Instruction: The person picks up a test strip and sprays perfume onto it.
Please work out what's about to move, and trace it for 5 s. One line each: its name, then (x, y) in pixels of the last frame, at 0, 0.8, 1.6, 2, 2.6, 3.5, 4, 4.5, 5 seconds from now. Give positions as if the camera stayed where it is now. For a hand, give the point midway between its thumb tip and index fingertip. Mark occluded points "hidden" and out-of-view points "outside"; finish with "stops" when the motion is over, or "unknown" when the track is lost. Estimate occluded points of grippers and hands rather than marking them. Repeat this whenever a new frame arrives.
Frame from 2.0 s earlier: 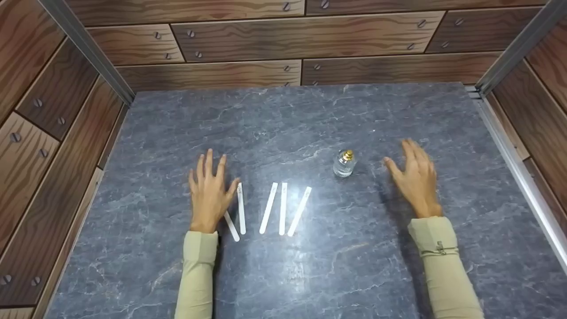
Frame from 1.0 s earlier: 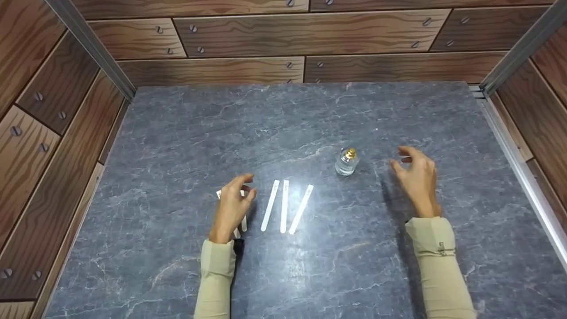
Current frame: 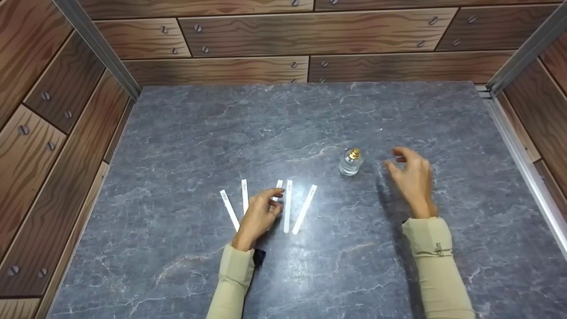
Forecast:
white paper test strip: (305, 209) (305, 209) (305, 208) (308, 208) (308, 208) (309, 203) (303, 186) (299, 177) (296, 174)
left hand: (290, 201) (304, 207) (308, 212) (309, 210) (308, 213) (312, 217) (308, 204) (306, 195) (304, 191)
right hand: (394, 161) (393, 161) (392, 162) (393, 162) (393, 163) (393, 164) (392, 162) (385, 159) (375, 158)

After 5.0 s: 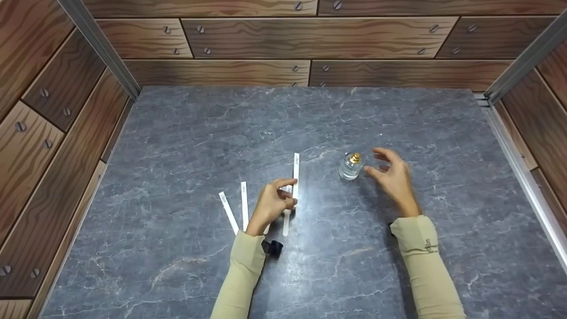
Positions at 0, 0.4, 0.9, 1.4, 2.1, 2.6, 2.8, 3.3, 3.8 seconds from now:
glass perfume bottle with gold sprayer: (351, 167) (351, 167) (352, 166) (353, 166) (354, 165) (359, 161) (363, 158) stops
right hand: (375, 163) (369, 165) (363, 164) (358, 165) (360, 163) (367, 155) (373, 149) (366, 152) (359, 155)

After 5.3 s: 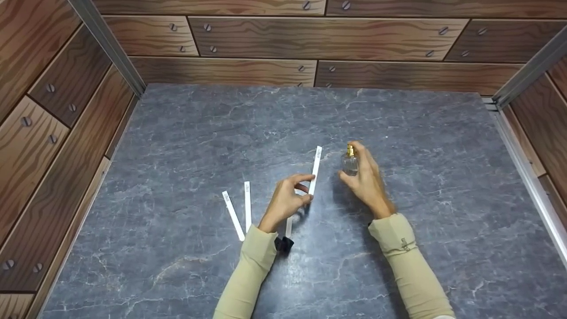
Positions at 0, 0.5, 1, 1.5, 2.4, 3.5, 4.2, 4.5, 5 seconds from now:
white paper test strip: (315, 171) (316, 170) (316, 170) (315, 170) (314, 170) (312, 169) (309, 160) (309, 156) (309, 152)
glass perfume bottle with gold sprayer: (351, 163) (344, 165) (346, 164) (352, 159) (353, 160) (356, 158) (363, 156) stops
left hand: (321, 190) (321, 189) (321, 189) (321, 188) (319, 189) (318, 187) (315, 179) (316, 174) (318, 169)
right hand: (351, 162) (346, 164) (348, 163) (354, 159) (355, 159) (359, 158) (364, 156) stops

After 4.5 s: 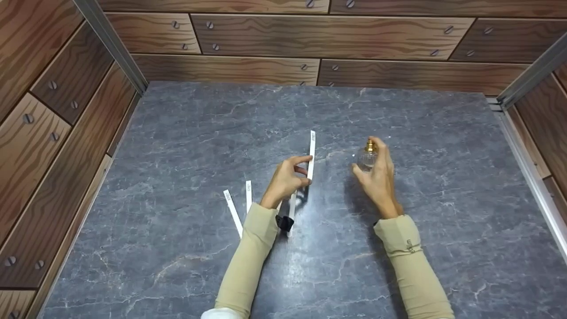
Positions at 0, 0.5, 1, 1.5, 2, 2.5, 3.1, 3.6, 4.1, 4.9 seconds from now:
white paper test strip: (311, 156) (311, 151) (313, 146) (318, 144) (316, 138) stops
left hand: (318, 174) (320, 169) (320, 164) (326, 162) (325, 155) (323, 149) (316, 152) (310, 161) (306, 170) (299, 187)

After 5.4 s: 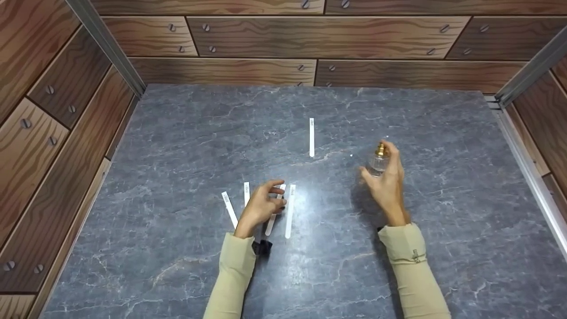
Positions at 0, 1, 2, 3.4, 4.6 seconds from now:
white paper test strip: (291, 211) (291, 211) (292, 209) (298, 195) (302, 179)
left hand: (293, 194) (296, 204) (295, 215) (294, 205) (308, 197)

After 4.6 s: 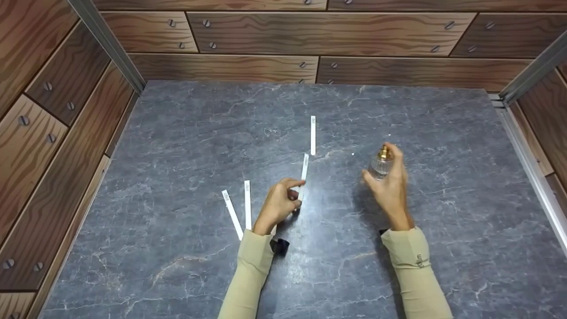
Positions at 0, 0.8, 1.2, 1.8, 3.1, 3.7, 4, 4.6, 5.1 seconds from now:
white paper test strip: (303, 179) (314, 171) (317, 169) (322, 164) (322, 164) (322, 163) (320, 162) (314, 161) (309, 158)
glass perfume bottle with gold sprayer: (381, 163) (377, 157) (370, 153) (360, 154) (361, 154) (362, 154) (365, 153) stops
left hand: (309, 196) (320, 188) (324, 187) (329, 184) (328, 184) (328, 183) (326, 182) (323, 180) (320, 177)
right hand: (380, 162) (376, 157) (370, 154) (363, 155) (363, 154) (364, 154) (366, 153) stops

